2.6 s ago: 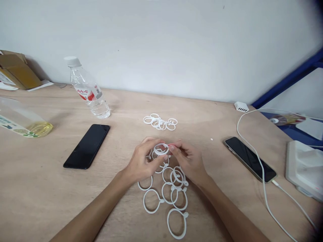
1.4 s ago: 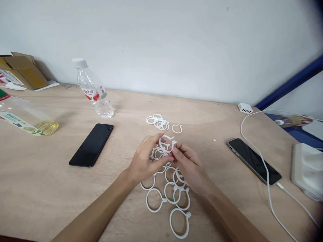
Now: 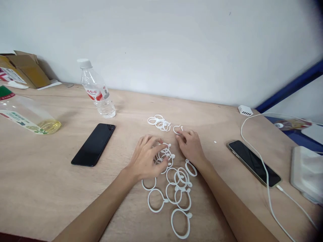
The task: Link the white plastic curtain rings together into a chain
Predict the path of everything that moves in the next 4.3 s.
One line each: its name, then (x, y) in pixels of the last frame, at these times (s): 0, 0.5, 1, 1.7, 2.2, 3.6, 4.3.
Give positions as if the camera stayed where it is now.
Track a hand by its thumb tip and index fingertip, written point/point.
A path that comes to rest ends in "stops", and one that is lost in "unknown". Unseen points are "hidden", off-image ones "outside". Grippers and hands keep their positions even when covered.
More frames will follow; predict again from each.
white plastic curtain ring: (178, 130) (168, 144) (165, 146) (168, 150) (170, 150) hidden hidden
white plastic curtain ring: hidden hidden hidden hidden hidden (168, 132) (163, 149)
left hand: (166, 156)/(169, 147) (163, 143)/(166, 138) (161, 140)/(164, 140) (175, 155)/(173, 142) (175, 156)/(173, 150) (159, 140)/(160, 136) (160, 143)/(157, 157)
right hand: (179, 135)/(176, 131) (169, 153)/(164, 154) (171, 151)/(169, 142) (176, 147)/(170, 143) (177, 147)/(171, 145) (169, 139)/(166, 139) (171, 144)/(167, 142)

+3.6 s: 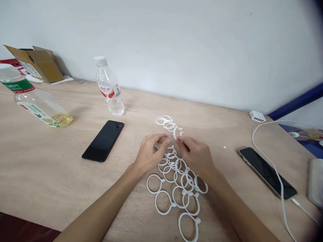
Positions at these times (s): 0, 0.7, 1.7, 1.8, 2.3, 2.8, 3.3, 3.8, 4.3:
white plastic curtain ring: (178, 134) (173, 151) (172, 145) (175, 153) hidden hidden hidden hidden hidden
white plastic curtain ring: hidden hidden hidden (172, 127) (173, 128) (177, 137) (177, 134) (178, 143) (176, 149)
left hand: (169, 141)/(169, 138) (170, 144)/(165, 158) (175, 152)/(173, 138) (178, 156)/(176, 141) (171, 145)/(171, 138) (167, 142)/(167, 131) (166, 145)/(169, 146) (177, 149)/(174, 134) (180, 155)/(180, 144)
right hand: (179, 141)/(174, 141) (182, 146)/(178, 144) (183, 135)/(179, 135) (182, 130)/(178, 128) (177, 125)/(176, 123) (183, 138)/(181, 135) (184, 136)/(181, 134) (185, 145)/(184, 142) (184, 150)/(179, 146)

